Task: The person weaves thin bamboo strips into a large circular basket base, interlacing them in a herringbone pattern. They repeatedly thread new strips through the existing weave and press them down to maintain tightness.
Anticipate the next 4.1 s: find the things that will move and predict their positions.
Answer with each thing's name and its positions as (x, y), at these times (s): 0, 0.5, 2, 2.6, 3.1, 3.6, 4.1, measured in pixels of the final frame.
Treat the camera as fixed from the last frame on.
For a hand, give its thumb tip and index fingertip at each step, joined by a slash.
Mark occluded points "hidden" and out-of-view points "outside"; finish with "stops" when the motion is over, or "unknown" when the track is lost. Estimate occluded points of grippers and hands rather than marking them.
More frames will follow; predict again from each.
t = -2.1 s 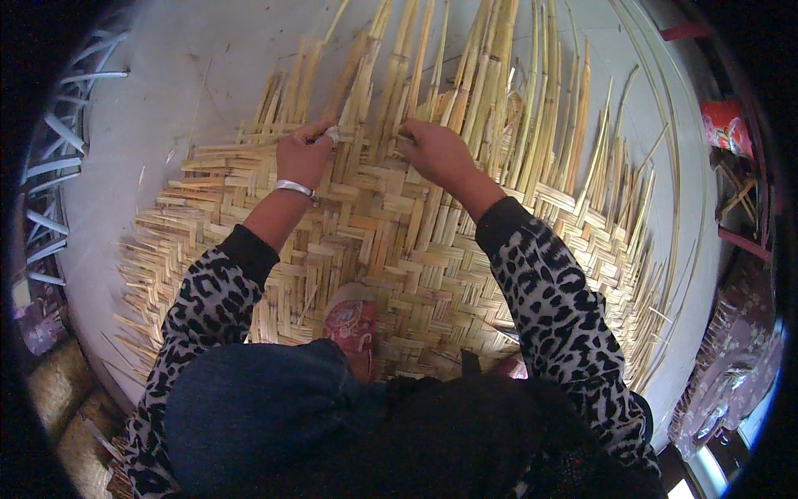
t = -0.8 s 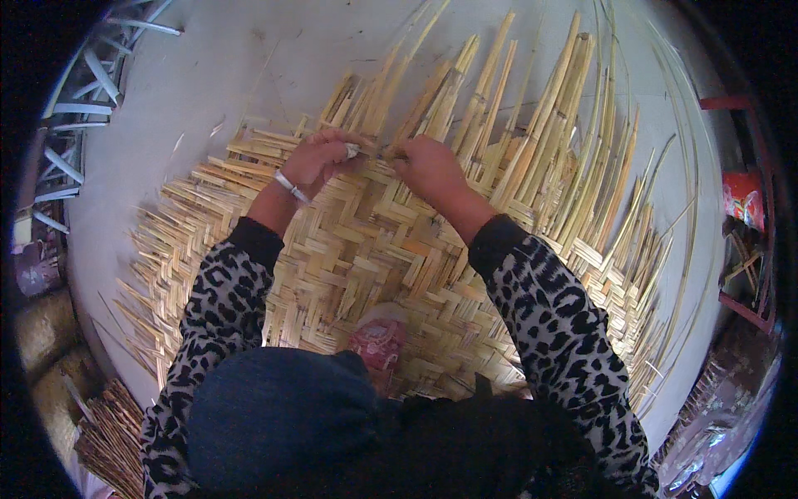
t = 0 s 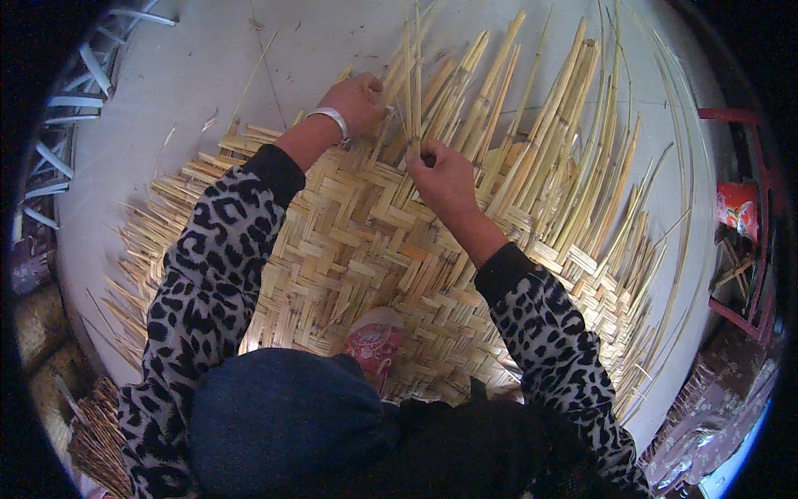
short flat bamboo strip: (413, 112) (413, 111) (390, 124) (373, 137) (371, 156) (401, 157) (401, 157)
left hand: (380, 109)/(377, 96) (368, 122)/(359, 114) (384, 107)/(399, 126) (366, 131)/(373, 117) (348, 149)/(351, 135) (378, 191)/(381, 154) (378, 202)/(396, 173)
right hand: (409, 157)/(418, 157) (409, 159)/(418, 159) (404, 155)/(408, 153) (408, 162)/(406, 149) (420, 195)/(409, 178) (417, 259)/(409, 234) (421, 215)/(421, 198)

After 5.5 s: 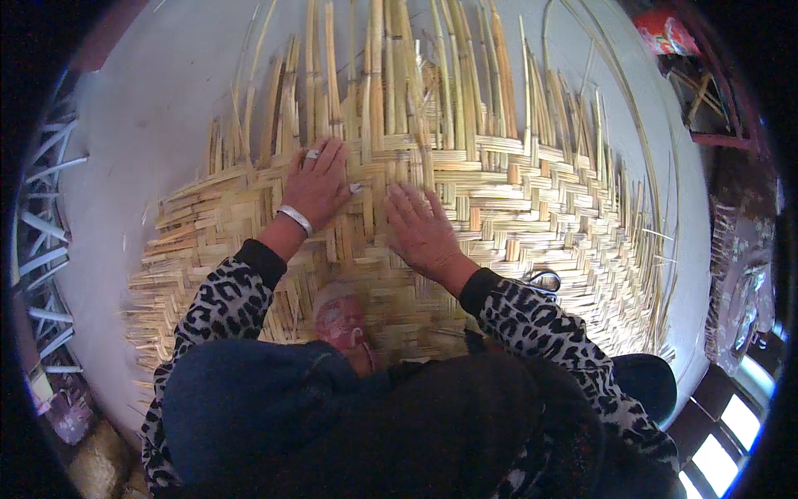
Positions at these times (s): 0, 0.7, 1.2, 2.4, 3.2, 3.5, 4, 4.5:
left hand: (344, 186)/(343, 148) (347, 180)/(340, 150) (350, 179)/(347, 145) (400, 194)/(408, 153) (413, 192)/(426, 156) (410, 198)/(423, 158) stops
right hand: (389, 236)/(390, 199) (407, 133)/(419, 118) (428, 136)/(436, 133) (477, 169)/(486, 141) (457, 220)/(455, 194) (465, 169)/(474, 157) (469, 156)/(475, 153) (451, 97)/(457, 86)

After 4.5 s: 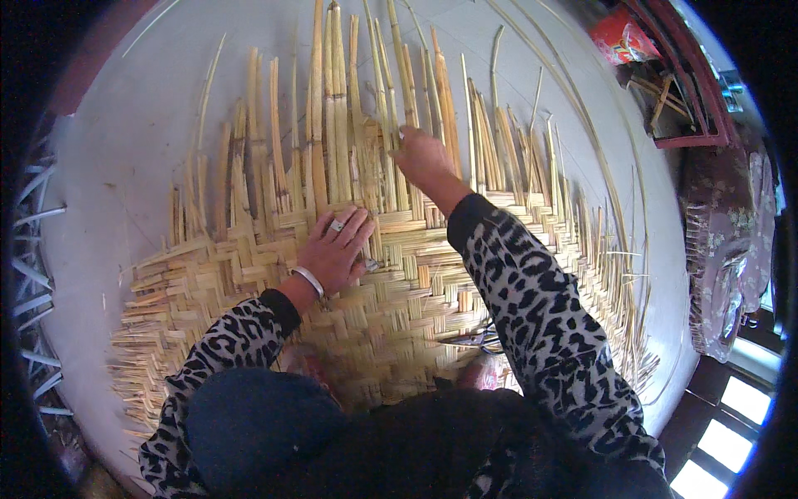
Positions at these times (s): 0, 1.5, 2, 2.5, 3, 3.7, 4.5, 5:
left hand: (358, 263)/(370, 222) (358, 264)/(370, 223) (375, 280)/(397, 255) (369, 281)/(396, 254) (365, 315)/(385, 290) (294, 255)/(302, 235) (346, 253)/(360, 240) (331, 236)/(346, 225)
right hand: (396, 152)/(402, 139) (392, 158)/(392, 145) (397, 157)/(401, 149) (415, 231)/(419, 203) (430, 277)/(423, 246) (554, 376)/(559, 367) (529, 430)/(526, 433) (538, 438)/(535, 438)

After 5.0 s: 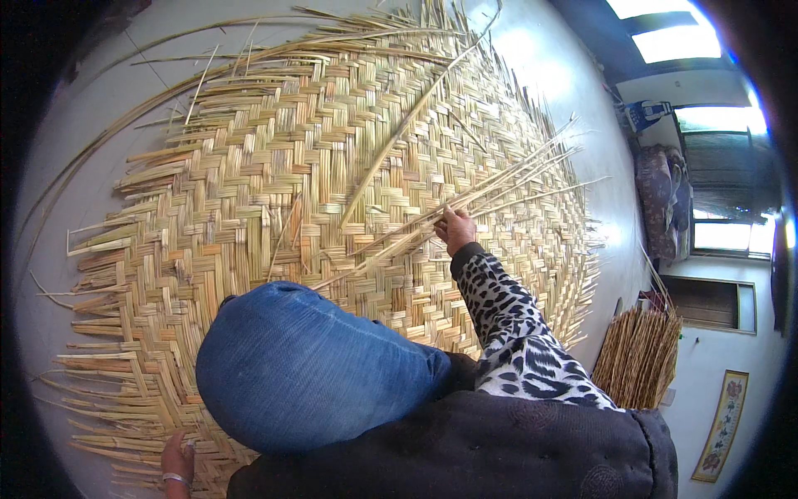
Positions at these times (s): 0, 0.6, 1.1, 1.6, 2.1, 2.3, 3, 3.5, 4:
long tapered bamboo strip: (449, 208) (437, 198) (254, 146) (182, 248) (164, 290) (152, 311) (156, 349) (154, 348) (150, 355)
left hand: (189, 450)/(181, 435) (188, 449)/(181, 439) (137, 393)/(122, 368) (164, 397)/(150, 378) (189, 420)/(187, 415) (202, 435)/(204, 430) (188, 443)/(182, 446) (191, 451)/(186, 452) (200, 446)/(199, 449)
right hand: (446, 206)/(445, 210) (434, 191)/(432, 199) (220, 190)/(222, 188) (179, 367)/(191, 372) (160, 304)/(161, 309) (148, 321)/(151, 323) (149, 327)/(154, 341) (149, 326)/(156, 336) (141, 344)/(149, 353)

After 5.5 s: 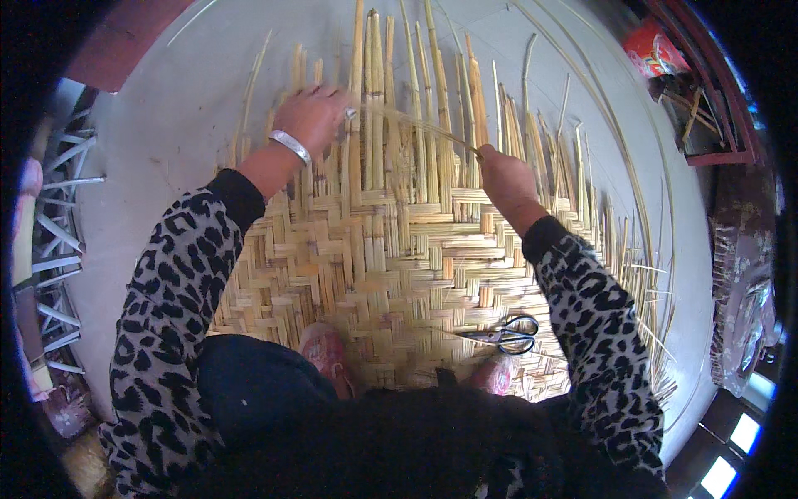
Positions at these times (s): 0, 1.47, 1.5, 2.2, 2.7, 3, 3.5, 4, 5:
long tapered bamboo strip: (456, 140) (423, 130) (424, 129) (409, 97) (400, 122) (397, 118) (397, 122) (393, 125) (399, 174)
left hand: (343, 102)/(352, 90) (393, 104)/(403, 115) (398, 107)/(405, 118) (372, 52)/(378, 41) (325, 92)/(329, 85) (333, 91)/(335, 91) (346, 102)/(345, 103) (307, 121)/(311, 123) (312, 175)/(314, 180)
right hand: (482, 160)/(485, 159) (450, 129)/(446, 133) (449, 129)/(445, 134) (437, 140)/(434, 144) (431, 136)/(430, 142) (432, 134)/(430, 142) (431, 134)/(432, 141) (442, 138)/(443, 143) (454, 174)/(457, 167)

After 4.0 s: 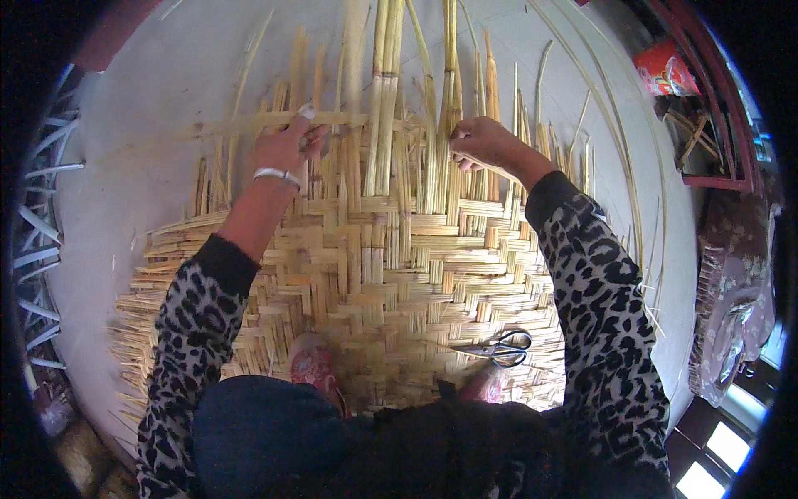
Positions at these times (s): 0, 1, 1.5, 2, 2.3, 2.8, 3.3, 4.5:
long tapered bamboo strip: (401, 125) (401, 177) (403, 172) (401, 187) (375, 188) (386, 184) (403, 188) (341, 157)
left hand: (306, 112)/(309, 115) (307, 172)/(308, 178) (307, 172)/(310, 181) (296, 191)/(302, 200) (292, 191)/(295, 194) (279, 186)/(287, 190) (265, 202)/(271, 206) (313, 159)/(305, 162)
right hand: (453, 143)/(452, 148) (459, 182)/(462, 174) (464, 170)/(466, 165) (447, 192)/(454, 186) (451, 188)/(458, 182) (463, 189)/(469, 186) (454, 192)/(462, 183) (338, 181)/(349, 177)

